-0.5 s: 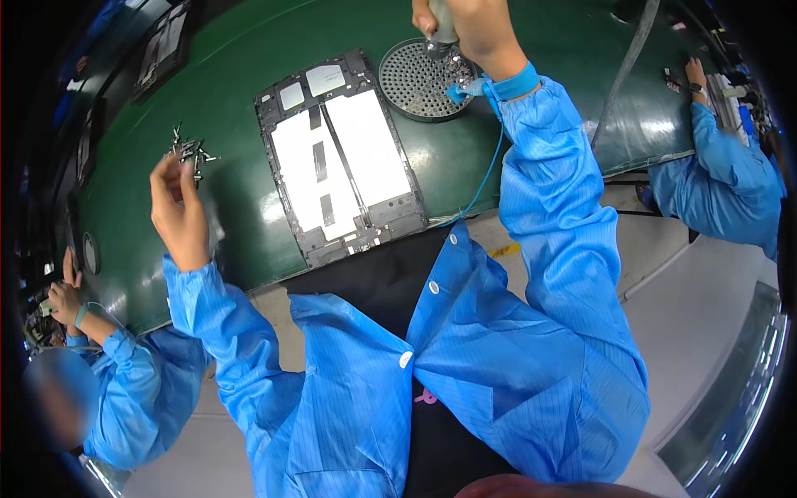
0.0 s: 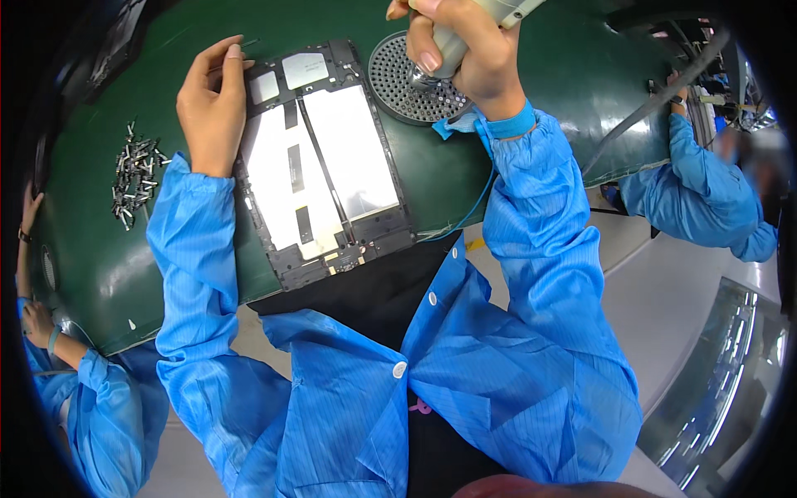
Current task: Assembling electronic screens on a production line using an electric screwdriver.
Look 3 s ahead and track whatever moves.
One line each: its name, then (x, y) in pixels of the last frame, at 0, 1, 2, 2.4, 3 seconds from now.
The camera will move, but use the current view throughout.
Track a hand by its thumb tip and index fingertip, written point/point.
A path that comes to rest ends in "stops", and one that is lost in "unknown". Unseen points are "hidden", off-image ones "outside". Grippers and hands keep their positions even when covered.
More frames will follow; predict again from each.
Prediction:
grey electric screwdriver: (458, 37) (414, 67) (419, 59) (288, 48) (221, 63)
small metal bracket: (248, 44) (202, 44) (197, 66) (249, 88) (251, 88)
left hand: (237, 49)/(238, 41) (198, 64)/(195, 57) (187, 84)/(187, 73) (234, 95)/(234, 87) (242, 95)/(243, 88)
right hand: (418, 1)/(401, 10) (372, 15)/(367, 25) (375, 0)/outside outside (166, 16)/(168, 32)

